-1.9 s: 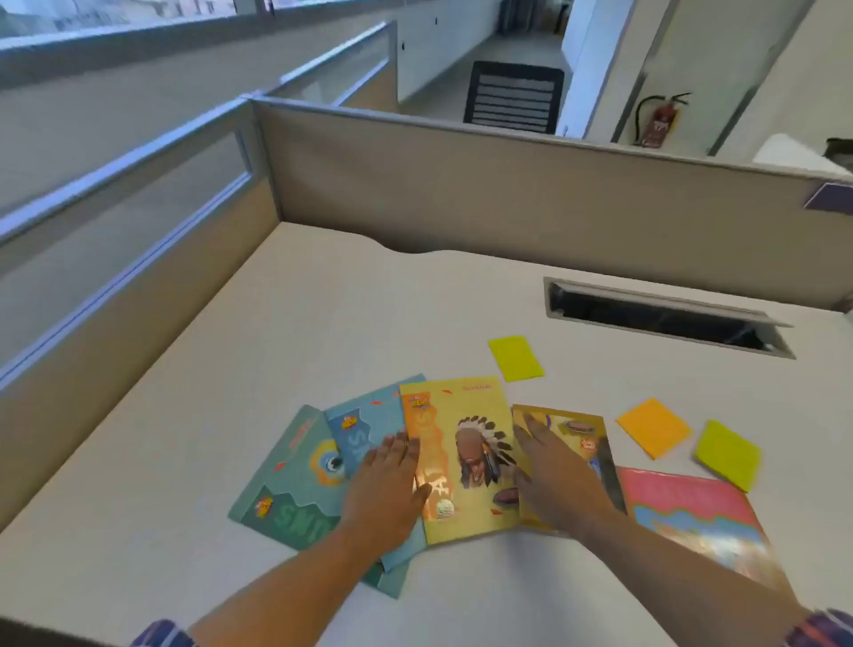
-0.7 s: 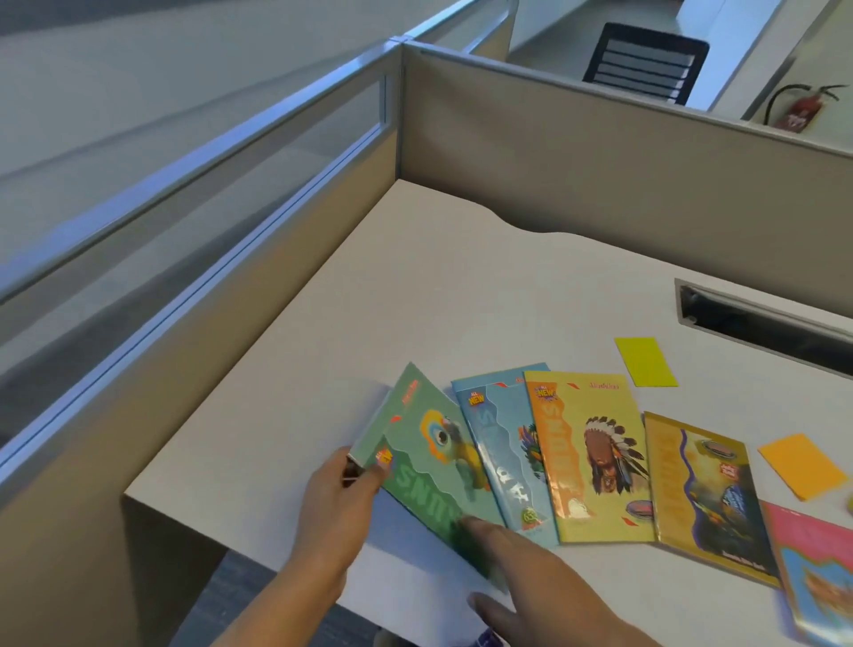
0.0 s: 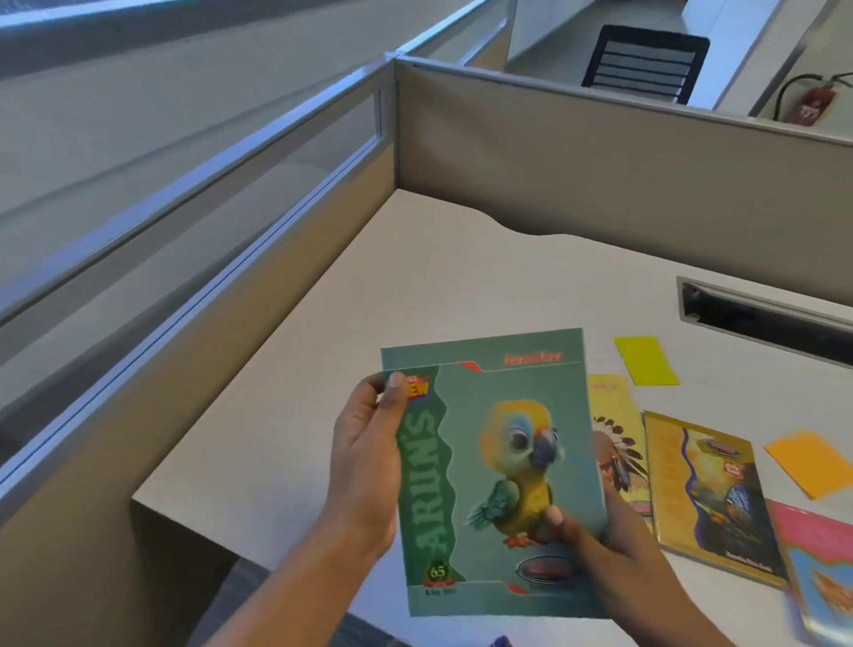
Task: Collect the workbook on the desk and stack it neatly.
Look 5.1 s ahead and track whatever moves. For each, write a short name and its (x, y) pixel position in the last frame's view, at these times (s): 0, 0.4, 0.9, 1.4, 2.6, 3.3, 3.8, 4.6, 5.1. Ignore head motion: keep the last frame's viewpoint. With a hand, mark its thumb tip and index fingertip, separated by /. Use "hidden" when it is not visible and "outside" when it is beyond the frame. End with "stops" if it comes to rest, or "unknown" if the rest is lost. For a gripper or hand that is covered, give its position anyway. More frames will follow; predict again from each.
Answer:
green parrot workbook: (496, 474) (682, 508) (755, 516) (747, 504) (709, 513) (779, 542) (777, 514) (684, 484) (673, 501)
light blue workbook: (507, 442) (508, 445) (517, 441) (471, 437) hidden hidden hidden hidden hidden
yellow workbook with headdress picture: (616, 447) (616, 447) (616, 447) (616, 447) (616, 447) (602, 440) (580, 431) hidden hidden
left hand: (402, 379)/(425, 384) (523, 469)/(486, 474) (554, 443)/(503, 429) (443, 413)/(438, 396) (636, 449)/(653, 457) (617, 466)/(541, 434) (540, 426)/(541, 404) (662, 517)/(646, 462) (617, 510)/(634, 488)
right hand: (538, 511)/(539, 462) (723, 545)/(743, 495) (810, 553)/(840, 525) (813, 539)/(822, 509) (779, 528)/(775, 492) outside outside/(836, 505) (757, 490)/(734, 462) (687, 529)/(704, 513)

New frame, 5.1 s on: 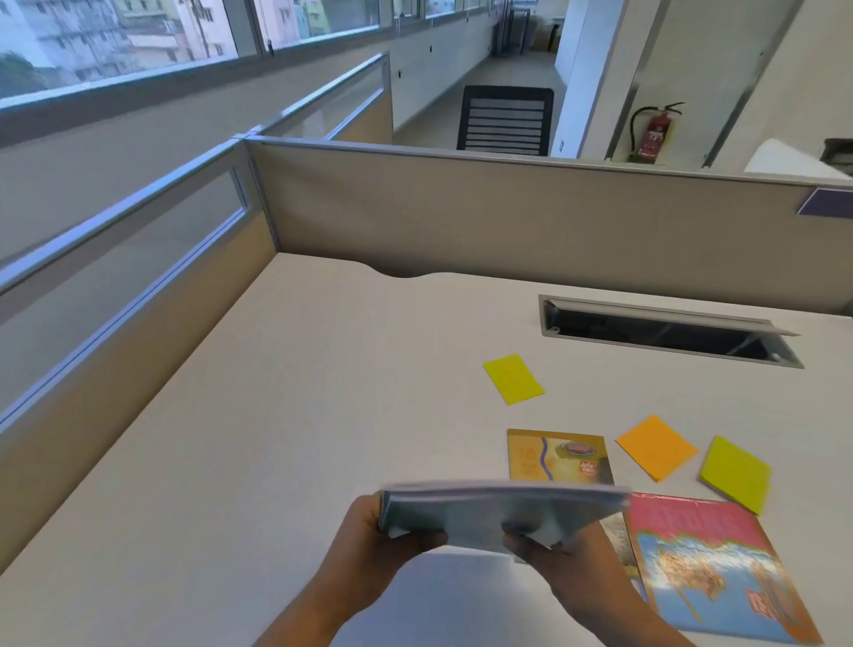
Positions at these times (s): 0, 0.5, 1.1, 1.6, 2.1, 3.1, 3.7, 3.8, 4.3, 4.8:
green parrot workbook: (496, 518) (472, 539) (473, 477) (453, 498) (438, 502) (466, 609) (488, 613) (492, 612) (490, 624) (487, 620)
small yellow butterfly notebook: (565, 470) (565, 470) (565, 470) (565, 484) (561, 484) (462, 478) (476, 484) (478, 484) stops
left hand: (440, 540)/(445, 515) (436, 551)/(436, 522) (446, 493)/(438, 466) (436, 515)/(414, 482) (417, 520)/(402, 487) (445, 503)/(437, 486) (454, 495)/(452, 498) (450, 495)/(447, 497) (451, 499)/(442, 498) (452, 503)/(446, 501)
right hand: (506, 543)/(513, 524) (486, 554)/(483, 520) (495, 480)/(493, 461) (562, 505)/(604, 527) (573, 498)/(585, 502) (524, 474)/(513, 484) (529, 493)/(527, 489) (551, 481)/(535, 493) (674, 560)/(751, 584) (673, 556)/(776, 610)

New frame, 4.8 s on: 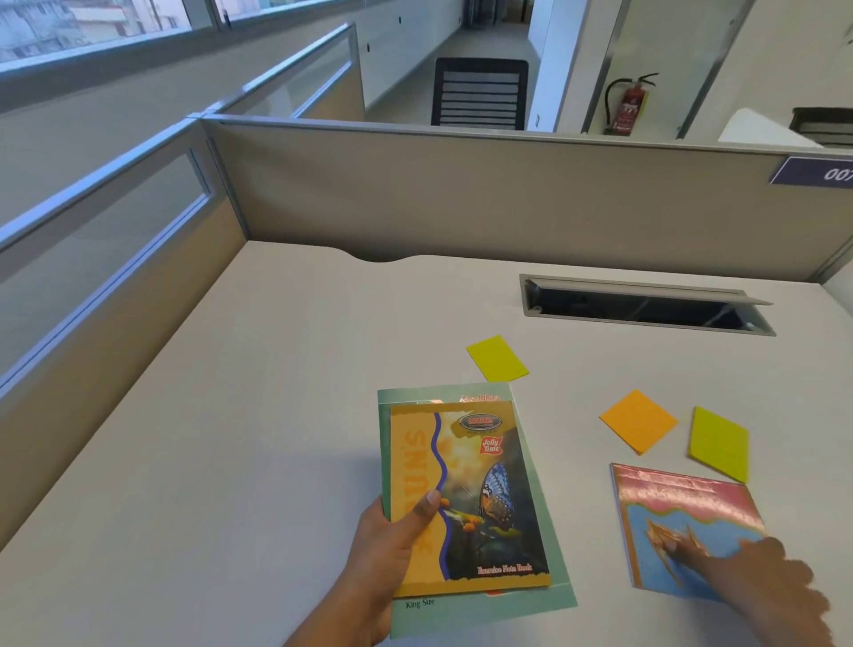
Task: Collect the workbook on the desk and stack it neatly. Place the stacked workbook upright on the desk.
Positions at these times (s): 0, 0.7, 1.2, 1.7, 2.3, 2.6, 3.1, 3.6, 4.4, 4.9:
green parrot workbook: (480, 607) (422, 563) (460, 607) (453, 615) (506, 448) (508, 463) (507, 482) (441, 410) (459, 458) (469, 492)
small yellow butterfly notebook: (464, 496) (420, 457) (445, 473) (484, 594) hidden hidden hidden hidden hidden hidden
pink and blue notebook: (693, 531) (637, 474) (552, 499) (505, 485) (501, 489) (501, 495) (488, 502) (473, 485) (497, 497) (502, 509)
left hand: (440, 492)/(434, 490) (398, 454)/(392, 447) (435, 460)/(454, 465) (465, 483)/(460, 463) (441, 500)/(446, 478) (437, 501)/(442, 480) (465, 523)/(437, 413) (465, 487)/(455, 461) (428, 501)/(388, 436) (434, 519)/(399, 479)
right hand: (658, 527)/(754, 569) (692, 452)/(691, 457) (567, 418)/(577, 422) (553, 384)/(599, 347) (516, 511)/(517, 483) (517, 517)/(516, 495) (513, 532)/(521, 460) (513, 498)/(545, 446) (533, 511)/(525, 480) (537, 530)/(533, 491)

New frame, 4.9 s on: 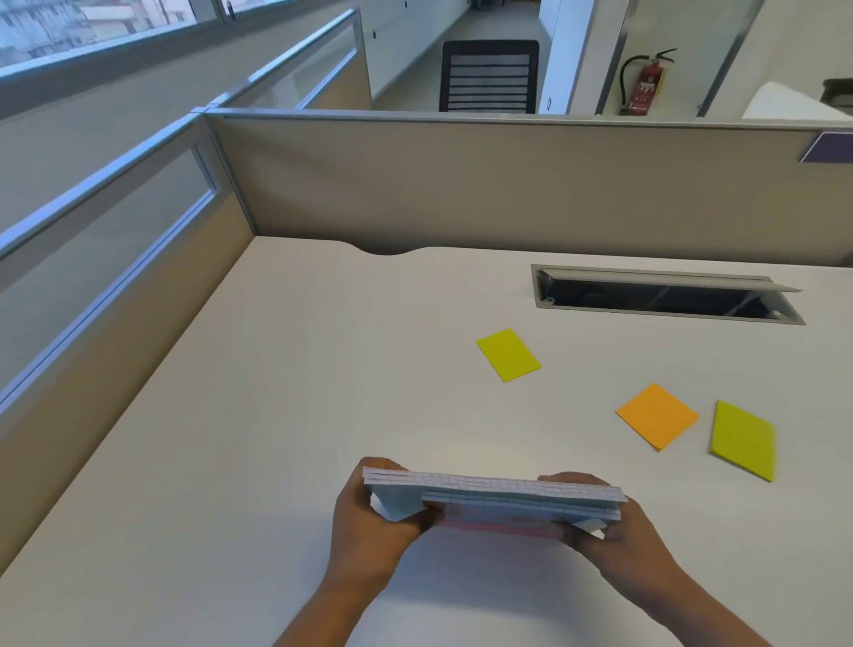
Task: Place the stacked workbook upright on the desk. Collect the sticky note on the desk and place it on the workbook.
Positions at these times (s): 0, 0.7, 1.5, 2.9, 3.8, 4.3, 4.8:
green parrot workbook: (480, 492) (473, 459) (491, 418) (491, 413) (482, 411) (480, 404) (480, 404)
yellow workbook with headdress picture: hidden hidden (606, 519) (504, 589) (503, 587) (513, 585) (513, 585)
pink and blue notebook: (513, 514) (507, 520) (519, 505) (498, 501) stops
yellow-green sticky note pad: (742, 439) (742, 439) (742, 439) (742, 439) (742, 439) (742, 439) (697, 435)
left hand: (444, 520)/(408, 479) (427, 492)/(414, 452) (470, 527)/(478, 539) (460, 520)/(441, 490) (449, 521)/(444, 521) (411, 504)/(411, 514) (403, 489)/(411, 513)
right hand: (551, 531)/(546, 491) (540, 523)/(541, 498) (556, 527)/(554, 533) (550, 523)/(558, 519) (539, 521)/(553, 497) (635, 440)/(655, 430) (619, 475)/(640, 458)

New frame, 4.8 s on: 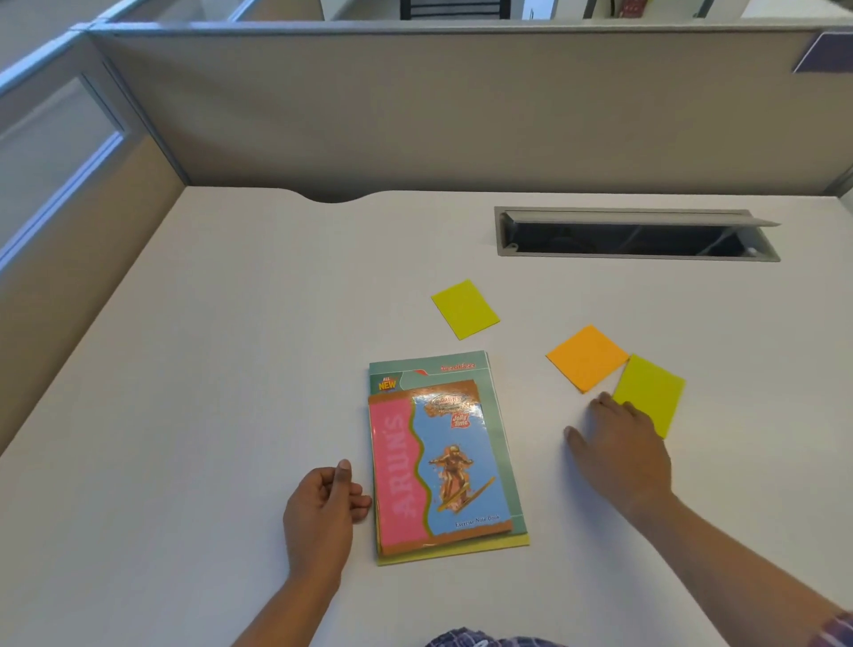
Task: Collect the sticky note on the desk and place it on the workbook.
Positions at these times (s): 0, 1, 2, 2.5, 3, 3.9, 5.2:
yellow-green sticky note pad: (465, 310) (465, 310) (465, 310) (465, 310) (492, 334) (449, 477) hidden
orange sticky note pad: (586, 358) (586, 358) (533, 352) (460, 305) (458, 322) (411, 411) (425, 447)
yellow-green sticky note pad: (649, 392) (549, 422) (428, 394) (399, 398) (392, 382) (355, 481) (413, 438)
left hand: (343, 461)/(354, 484) (394, 445)/(372, 424) (419, 422)/(425, 415) (394, 427)/(399, 419) (392, 415)/(400, 406) (375, 418)/(415, 414) (423, 443)/(413, 417)
right hand: (573, 431)/(596, 412) (547, 396)/(560, 411) (532, 364)/(567, 340) (458, 290)/(459, 284) (459, 332)/(452, 300) (408, 416)/(406, 368) (457, 457)/(435, 424)

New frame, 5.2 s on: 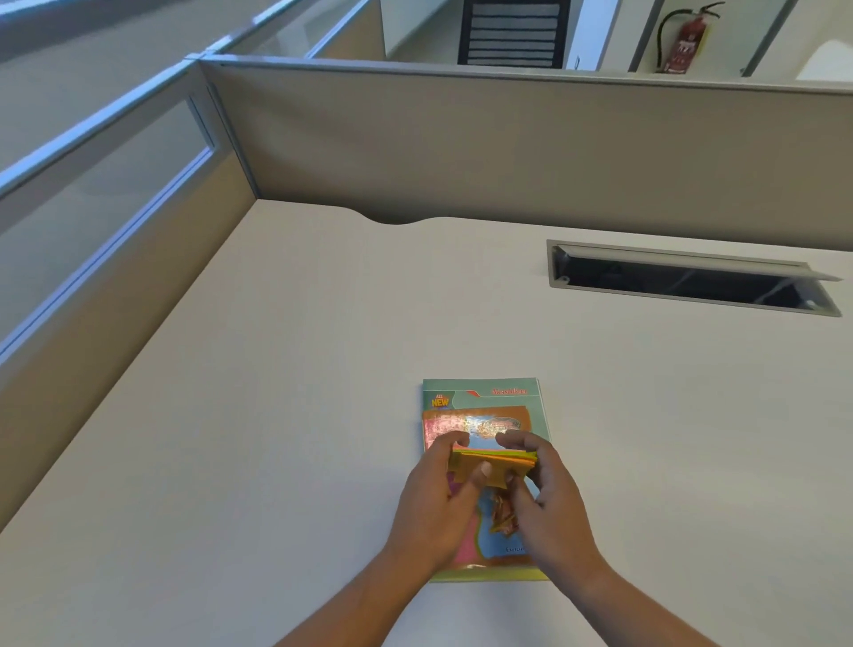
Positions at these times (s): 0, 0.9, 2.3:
orange sticky note pad: (490, 466) (484, 471) (491, 483)
left hand: (486, 462)/(474, 435) (445, 472)/(454, 451) (438, 482)/(432, 486)
right hand: (516, 480)/(499, 444) (519, 480)/(505, 460) (547, 474)/(557, 471)

